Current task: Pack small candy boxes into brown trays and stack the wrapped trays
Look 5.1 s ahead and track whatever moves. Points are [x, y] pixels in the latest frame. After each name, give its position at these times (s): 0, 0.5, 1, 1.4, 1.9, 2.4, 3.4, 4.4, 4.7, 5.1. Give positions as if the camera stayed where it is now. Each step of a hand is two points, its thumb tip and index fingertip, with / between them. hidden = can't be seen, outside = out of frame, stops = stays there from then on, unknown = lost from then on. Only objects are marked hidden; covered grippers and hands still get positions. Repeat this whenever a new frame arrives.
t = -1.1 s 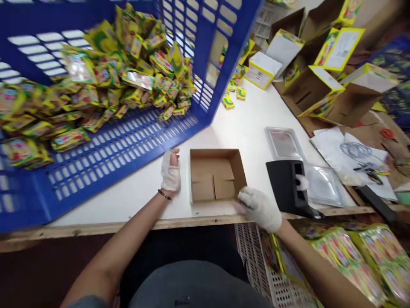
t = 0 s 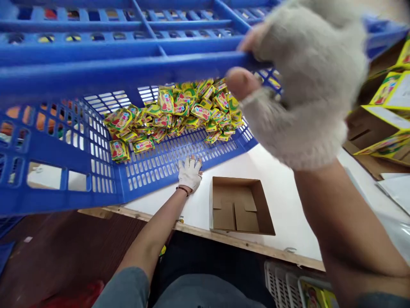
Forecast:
brown cardboard tray with yellow sides: [241, 205] [241, 205] [241, 205] [248, 207] [281, 219] stops
large blue plastic crate: [147, 107] [165, 124] [190, 148] stops
small yellow candy box: hidden hidden [203, 208] [209, 205] [228, 197] [255, 216] [235, 226] [262, 231] stops
small yellow candy box: hidden hidden hidden [209, 188] [209, 188] [209, 188] [210, 191] [243, 200] [257, 205] [259, 208]

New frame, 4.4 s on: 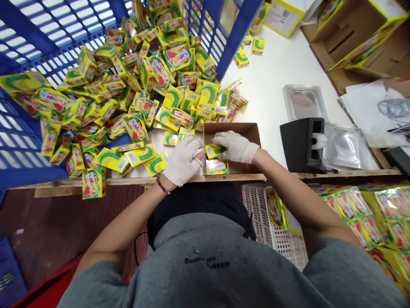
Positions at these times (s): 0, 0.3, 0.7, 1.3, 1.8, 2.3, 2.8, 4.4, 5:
small yellow candy box: [208, 142] [222, 142] [224, 144] [224, 153] [225, 151] [229, 147] stops
small yellow candy box: hidden hidden hidden [191, 141] [245, 140] [227, 136] [223, 134] stops
small yellow candy box: hidden hidden hidden hidden hidden hidden hidden [243, 134] [245, 158]
left hand: [205, 152]/[205, 152] [217, 152]/[209, 132] [210, 141]/[210, 133] [187, 143]/[183, 143] [216, 126]/[225, 136] [223, 176]/[225, 178] [208, 133]/[204, 137] [238, 156]/[228, 146] [226, 179]/[221, 176]

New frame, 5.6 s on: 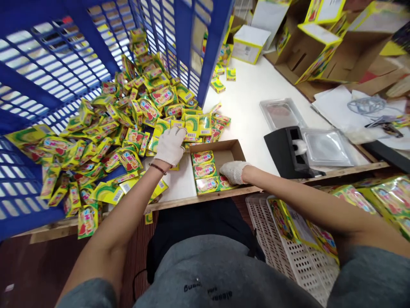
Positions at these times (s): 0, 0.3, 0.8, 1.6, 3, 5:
brown cardboard tray with yellow sides: [218, 167] [218, 167] [218, 167] [218, 167] [218, 167] [207, 166]
small yellow candy box: hidden [167, 131] [227, 155] [225, 169] [228, 163] [228, 163]
small yellow candy box: [174, 149] [174, 149] [174, 149] [177, 150] [228, 144] hidden
left hand: [180, 146]/[185, 139] [175, 140]/[176, 138] [209, 162]/[214, 153] [173, 159]/[175, 148] [222, 150]/[220, 154] [219, 166]/[224, 156]
right hand: [232, 184]/[225, 179] [222, 177]/[219, 175] [224, 148]/[216, 149] [223, 166]/[219, 164] [231, 142]/[223, 138] [225, 145]/[216, 141]

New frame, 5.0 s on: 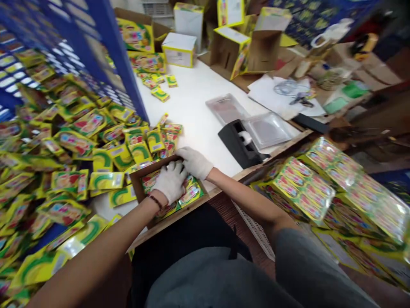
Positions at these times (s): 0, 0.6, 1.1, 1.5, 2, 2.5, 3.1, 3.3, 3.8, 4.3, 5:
small yellow candy box: hidden [154, 145] [161, 181] [167, 213] [164, 215] stops
small yellow candy box: hidden [97, 165] [99, 169] [100, 202] [149, 195] [152, 199] [153, 204] stops
small yellow candy box: hidden hidden hidden hidden hidden [101, 199] [90, 210] [111, 216] [131, 200] [134, 204] [134, 204]
small yellow candy box: hidden hidden hidden hidden hidden hidden hidden hidden hidden [116, 198] [95, 208]
left hand: [182, 183]/[185, 170] [138, 156]/[136, 159] [99, 158]/[115, 159] [89, 185]/[128, 179] [164, 192]/[143, 168] [111, 200]/[121, 184] [119, 187]/[124, 184] [140, 183]/[140, 175] [128, 194]/[130, 184] [128, 215]/[129, 204] [97, 209]/[100, 208]
right hand: [182, 159]/[172, 157] [154, 145]/[161, 143] unknown

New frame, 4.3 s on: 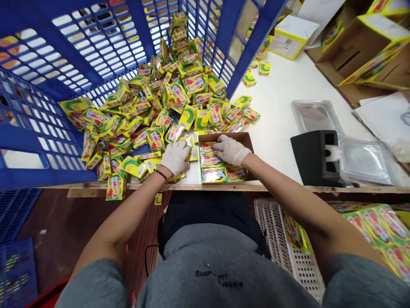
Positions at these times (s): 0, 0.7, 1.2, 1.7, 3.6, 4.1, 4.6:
small yellow candy box: [186, 142] [184, 137] [242, 170] [241, 176] [238, 172] stops
left hand: [185, 159]/[188, 152] [179, 140]/[179, 141] [222, 186]/[217, 180] [199, 180]/[197, 175] [218, 145]/[210, 143] [226, 144]/[216, 147] unknown
right hand: [213, 152]/[211, 150] [216, 142]/[204, 135] [240, 167]/[235, 166] [237, 174]/[234, 170] unknown

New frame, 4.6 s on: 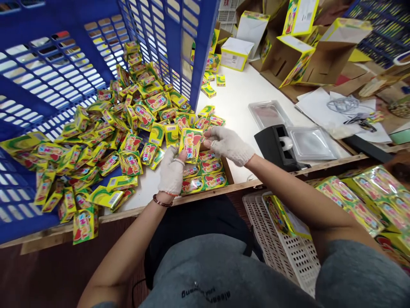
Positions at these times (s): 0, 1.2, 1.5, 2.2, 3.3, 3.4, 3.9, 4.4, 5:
small yellow candy box: [190, 145] [200, 151] [206, 134] [206, 152] hidden hidden [205, 155] stops
small yellow candy box: hidden hidden hidden hidden [217, 119] [217, 119] [217, 119] [216, 125] [191, 186]
small yellow candy box: hidden hidden hidden [172, 133] [172, 133] [172, 133] [166, 130] [151, 140] [165, 164]
right hand: [206, 140]/[203, 133] [212, 148]/[199, 142] [208, 143]/[203, 127] [210, 146]/[208, 146] [217, 144]/[209, 145] [217, 145]/[210, 147] [209, 135]/[211, 133] [221, 122]/[215, 117] [193, 179]/[195, 181]

